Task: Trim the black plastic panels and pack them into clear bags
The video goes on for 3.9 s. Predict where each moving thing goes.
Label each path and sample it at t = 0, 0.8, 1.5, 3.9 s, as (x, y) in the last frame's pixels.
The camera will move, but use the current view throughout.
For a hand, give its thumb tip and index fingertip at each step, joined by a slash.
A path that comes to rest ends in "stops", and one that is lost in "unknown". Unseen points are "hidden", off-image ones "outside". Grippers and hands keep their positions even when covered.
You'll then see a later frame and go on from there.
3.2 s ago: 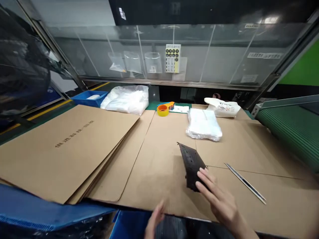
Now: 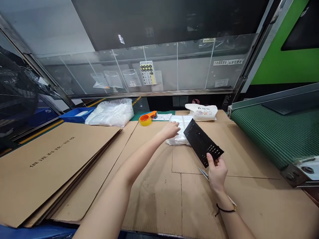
black plastic panel: (202, 143) (194, 146) (197, 144) (174, 147)
clear plastic bag: hidden (179, 130) (178, 129) (176, 148)
left hand: (177, 134)/(177, 136) (181, 130)/(179, 132) (177, 119)/(176, 121) (171, 189)/(165, 166)
right hand: (208, 153)/(209, 150) (200, 156)/(201, 156) (203, 153)/(203, 152) (170, 171)/(170, 170)

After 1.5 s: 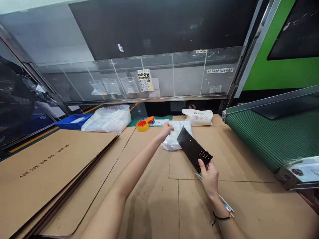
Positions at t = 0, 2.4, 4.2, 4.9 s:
black plastic panel: (193, 149) (173, 152) (116, 171) (116, 171)
black plastic panel: (283, 108) (283, 108) (217, 113) (149, 212)
silver utility knife: (218, 197) (218, 197) (218, 197) (201, 186)
clear plastic bag: (175, 135) (176, 153) (116, 176) (116, 176)
left hand: (174, 125)/(173, 126) (167, 197)/(161, 172) (142, 204)/(150, 201) (149, 188)/(151, 185)
right hand: (200, 159)/(200, 157) (167, 178)/(167, 177) (221, 135)/(230, 138) (198, 184)/(198, 181)

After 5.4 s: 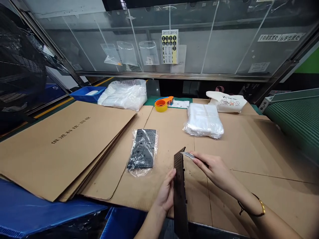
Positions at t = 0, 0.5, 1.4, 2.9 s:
black plastic panel: (180, 193) (177, 192) (176, 193) (210, 145)
silver utility knife: (196, 160) (194, 160) (192, 160) (251, 175)
left hand: (179, 169)/(182, 168) (177, 170)/(181, 168) (176, 169)/(180, 169) (177, 143)/(180, 136)
right hand: (194, 160)/(186, 156) (192, 159)/(185, 156) (189, 161)/(183, 158) (225, 141)/(219, 143)

